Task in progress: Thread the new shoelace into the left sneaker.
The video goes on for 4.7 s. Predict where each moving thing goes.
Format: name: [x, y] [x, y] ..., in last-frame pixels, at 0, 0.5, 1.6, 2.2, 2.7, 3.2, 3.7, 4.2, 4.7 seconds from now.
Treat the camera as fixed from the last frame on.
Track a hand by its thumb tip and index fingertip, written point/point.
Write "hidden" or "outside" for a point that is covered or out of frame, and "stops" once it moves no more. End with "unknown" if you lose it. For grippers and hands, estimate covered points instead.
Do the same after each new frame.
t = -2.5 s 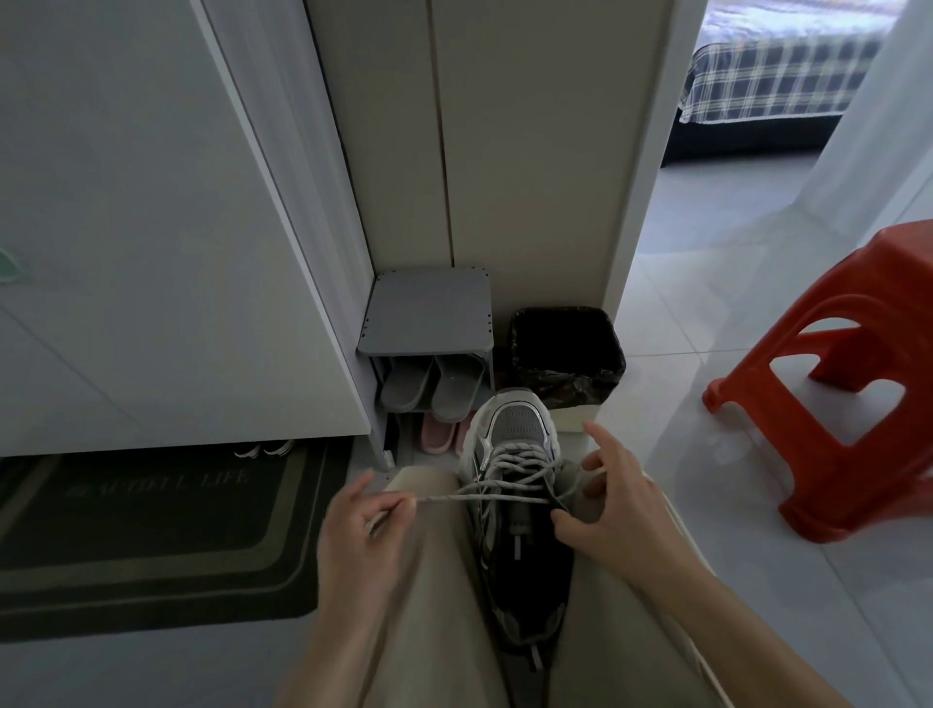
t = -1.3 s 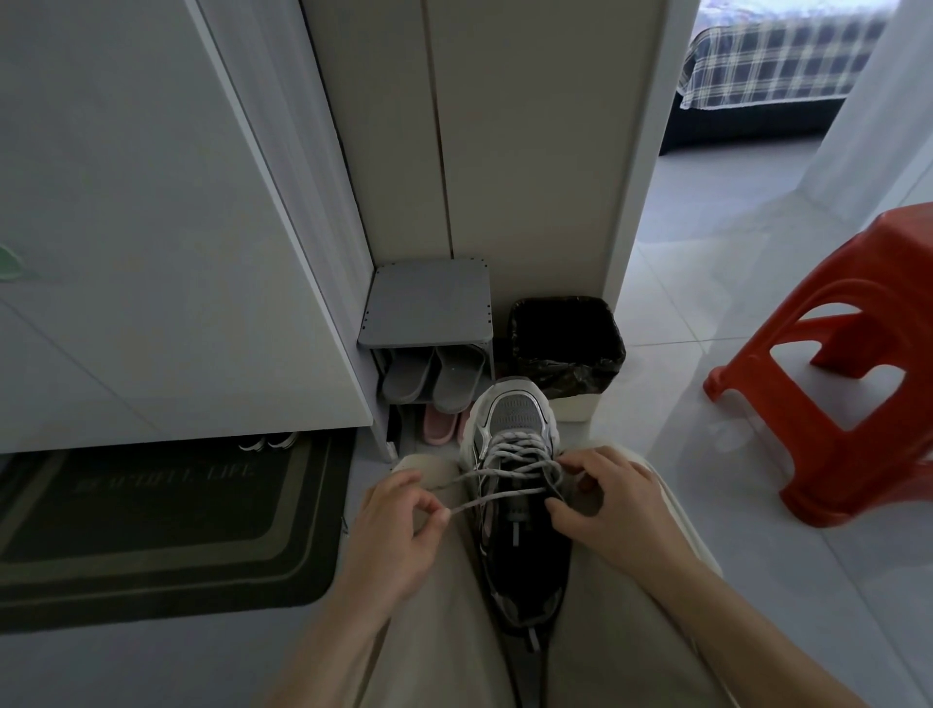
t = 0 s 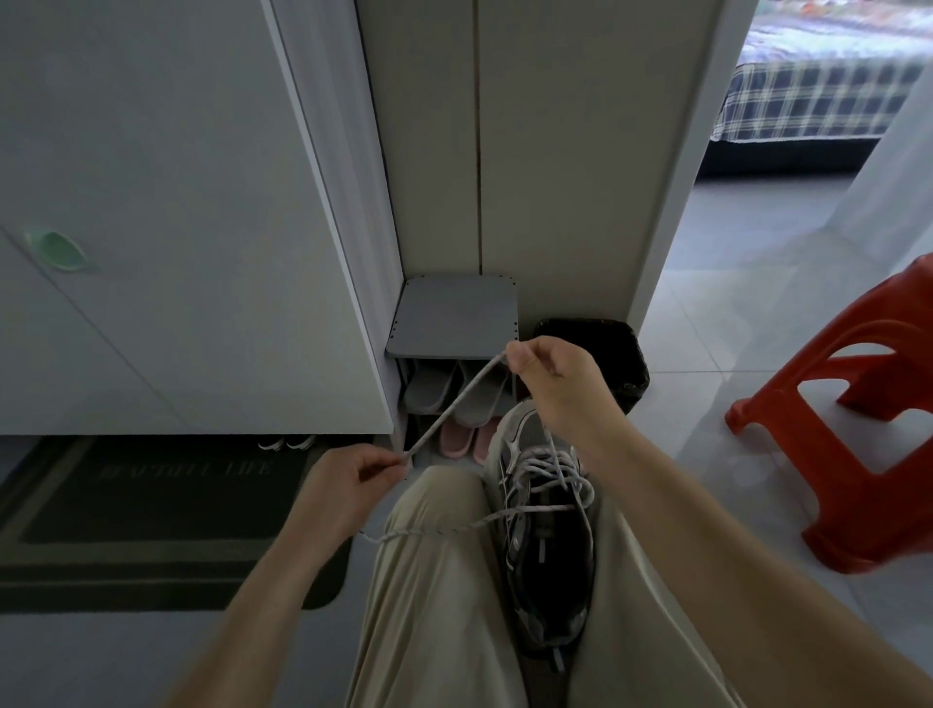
light grey shoelace: [528, 453] [528, 460] [521, 480] [528, 481] [529, 482] [530, 480] [546, 488] [548, 490] [541, 488]
left hand: [407, 466]/[413, 461] [441, 488]/[452, 473] [509, 491]/[503, 484] [523, 492]/[513, 491] [531, 504]/[512, 483] [550, 517]/[520, 491] [517, 514]/[510, 492] [520, 516]/[510, 508] [518, 515]/[506, 509]
right hand: [509, 339]/[508, 367] [472, 358]/[471, 374] [527, 497]/[523, 494] [530, 501]/[519, 489] [520, 508]/[520, 503] [532, 508]/[529, 507] [657, 503]/[655, 495] [597, 490]/[597, 479] [567, 500]/[570, 510]

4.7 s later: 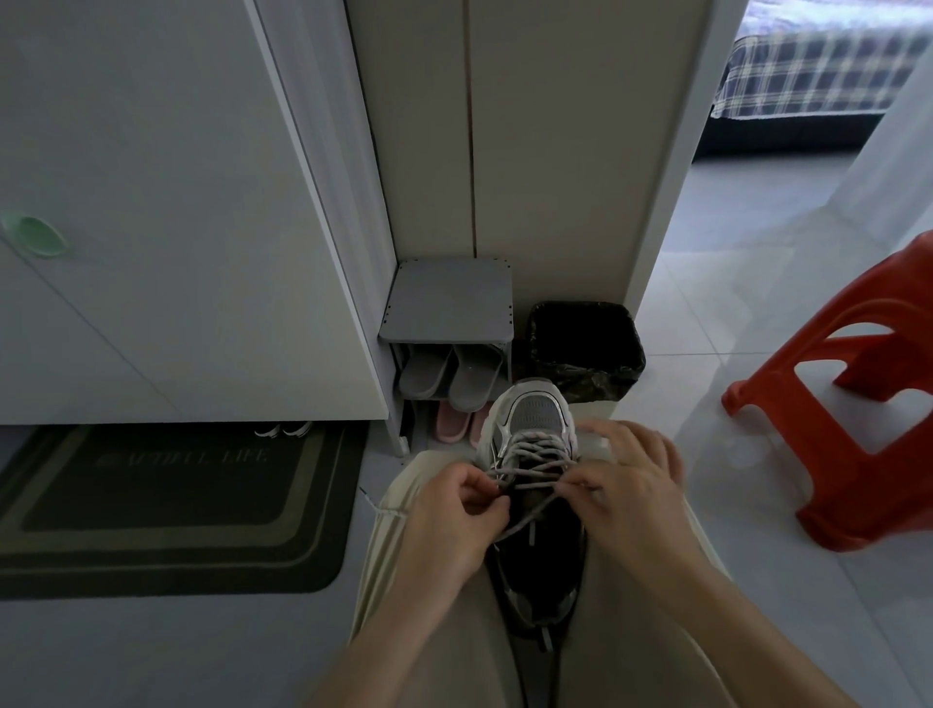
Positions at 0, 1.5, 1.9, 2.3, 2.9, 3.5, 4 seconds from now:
light grey shoelace: [532, 472] [542, 474] [552, 463] [571, 456] [550, 457] stops
left hand: [509, 499]/[497, 493] [509, 494]/[496, 501] [550, 473]/[539, 474] [588, 473]/[598, 487] [575, 475]/[567, 487] [574, 500]/[565, 494] [568, 500]/[566, 489]
right hand: [558, 483]/[562, 493] [656, 495]/[651, 494] [642, 469]/[641, 463] [631, 432]/[617, 413] [574, 505]/[551, 483] [616, 498]/[615, 504] [598, 506]/[593, 513]

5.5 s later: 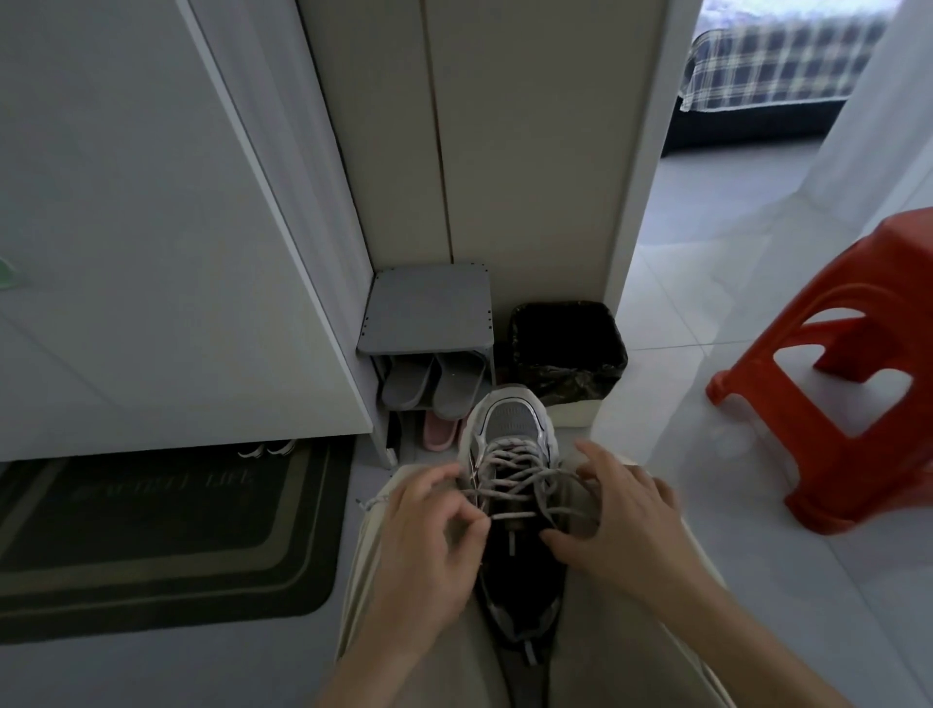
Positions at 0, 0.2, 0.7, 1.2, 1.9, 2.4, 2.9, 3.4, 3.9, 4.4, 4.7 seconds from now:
light grey shoelace: [520, 479] [516, 482] [511, 488] [520, 485] [516, 485] [485, 495] [501, 476] [485, 470] [493, 467] stops
left hand: [490, 519]/[482, 532] [445, 526]/[432, 534] [356, 585]/[354, 584] [501, 539]/[482, 543] [460, 517]/[449, 479] [446, 474]/[455, 464] [411, 492]/[418, 483] [471, 497]/[469, 488] [485, 504]/[482, 498] [492, 501]/[489, 498] [497, 503]/[491, 497]
right hand: [541, 526]/[570, 429] [541, 521]/[569, 440] [540, 521]/[572, 484] [545, 522]/[566, 484] [526, 524]/[557, 475] [462, 458]/[465, 455] [483, 381]/[471, 393] [499, 447]/[499, 463] [509, 525]/[501, 514] stops

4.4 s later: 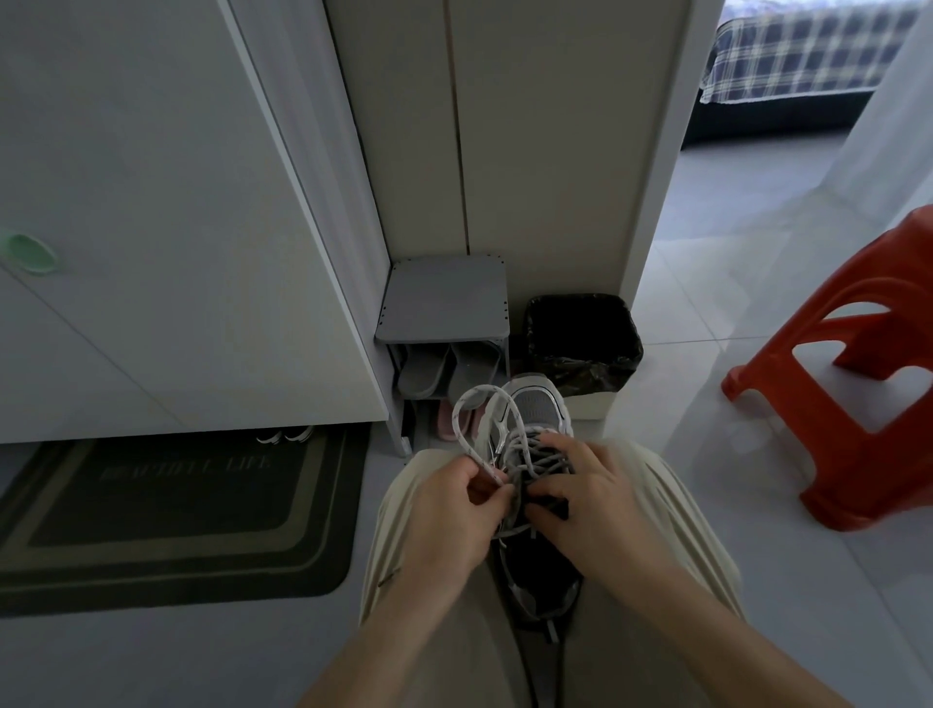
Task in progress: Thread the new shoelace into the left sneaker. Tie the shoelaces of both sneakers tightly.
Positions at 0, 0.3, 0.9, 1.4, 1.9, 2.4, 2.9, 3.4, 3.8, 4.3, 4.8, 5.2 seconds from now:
grey and white sneaker: [535, 501] [534, 502] [535, 499] [536, 499] [533, 499] [536, 499] [535, 499] [535, 500] [534, 500] [517, 486] [478, 504] [475, 516]
light grey shoelace: [515, 450] [512, 451] [523, 465] [532, 465] [511, 456] [515, 456] [537, 476] [538, 478] [540, 475] [514, 460] [473, 481] [475, 503]
left hand: [512, 483]/[508, 479] [516, 484]/[510, 478] [518, 499]/[506, 496] [518, 495]/[495, 455] [506, 492]/[486, 457] [510, 494]/[490, 459] [510, 495]/[502, 473] [509, 493]/[511, 455] [508, 491]/[509, 482] [489, 484]/[477, 495] [454, 502]/[452, 512] [460, 521]/[456, 530]
right hand: [523, 504]/[516, 491] [520, 506]/[514, 496] [557, 505]/[552, 500] [603, 493]/[615, 493] [530, 493]/[534, 502] [526, 505]/[539, 510] [610, 549]/[621, 557] [644, 563]/[653, 568] [622, 558]/[635, 553] [536, 483]/[556, 490] [571, 474]/[580, 477] [590, 498]/[597, 495]

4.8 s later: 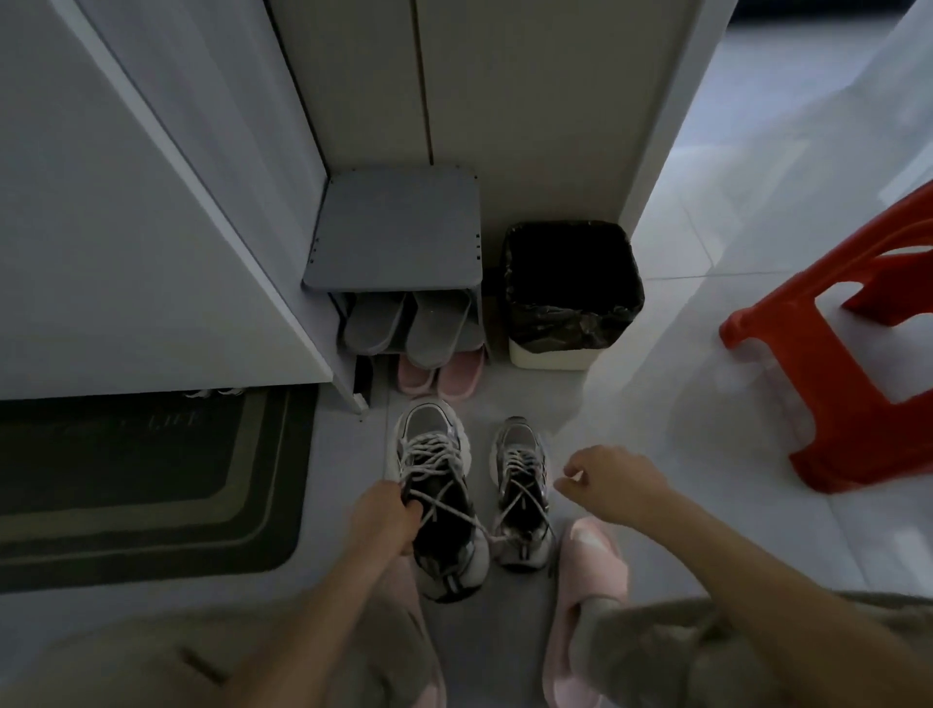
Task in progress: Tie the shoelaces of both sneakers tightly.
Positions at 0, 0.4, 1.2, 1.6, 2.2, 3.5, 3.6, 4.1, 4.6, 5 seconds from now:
left hand: [412, 497]/[409, 508] [423, 499]/[419, 508] [432, 480]/[428, 475] [434, 483]/[425, 485] [437, 462]/[430, 462] [429, 466]/[427, 465] [428, 468]/[426, 463] [441, 471]/[438, 469] [421, 472]/[422, 471] [418, 481]/[420, 481]
right hand: [553, 471]/[563, 470] [572, 482]/[579, 475] [461, 465]/[465, 468] [458, 478]/[468, 478] [451, 452]/[458, 455] [460, 459]/[465, 459] [460, 457]/[465, 458] [448, 460]/[449, 458] [471, 461]/[471, 462] [472, 463]/[469, 461]

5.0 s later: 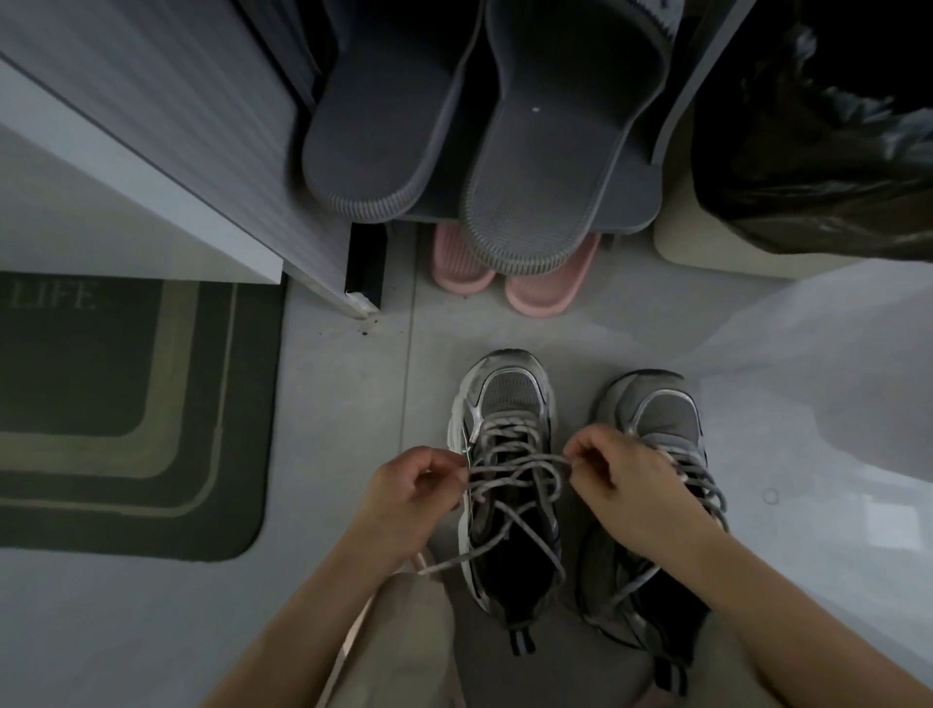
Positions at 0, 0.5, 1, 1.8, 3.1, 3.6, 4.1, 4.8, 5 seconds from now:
left hand: [459, 470]/[465, 477] [513, 469]/[500, 464] [496, 439]/[475, 443] [473, 433]/[468, 446] [508, 459]/[495, 456] [484, 450]/[483, 452] [495, 488]/[487, 487] [456, 498]/[448, 503] [499, 500]/[493, 491]
right hand: [570, 458]/[566, 457] [523, 472]/[533, 465] [546, 428]/[552, 438] [548, 430]/[557, 447] [520, 445]/[525, 437] [549, 453]/[549, 453] [542, 480]/[553, 476] [582, 490]/[599, 495] [549, 491]/[559, 477]

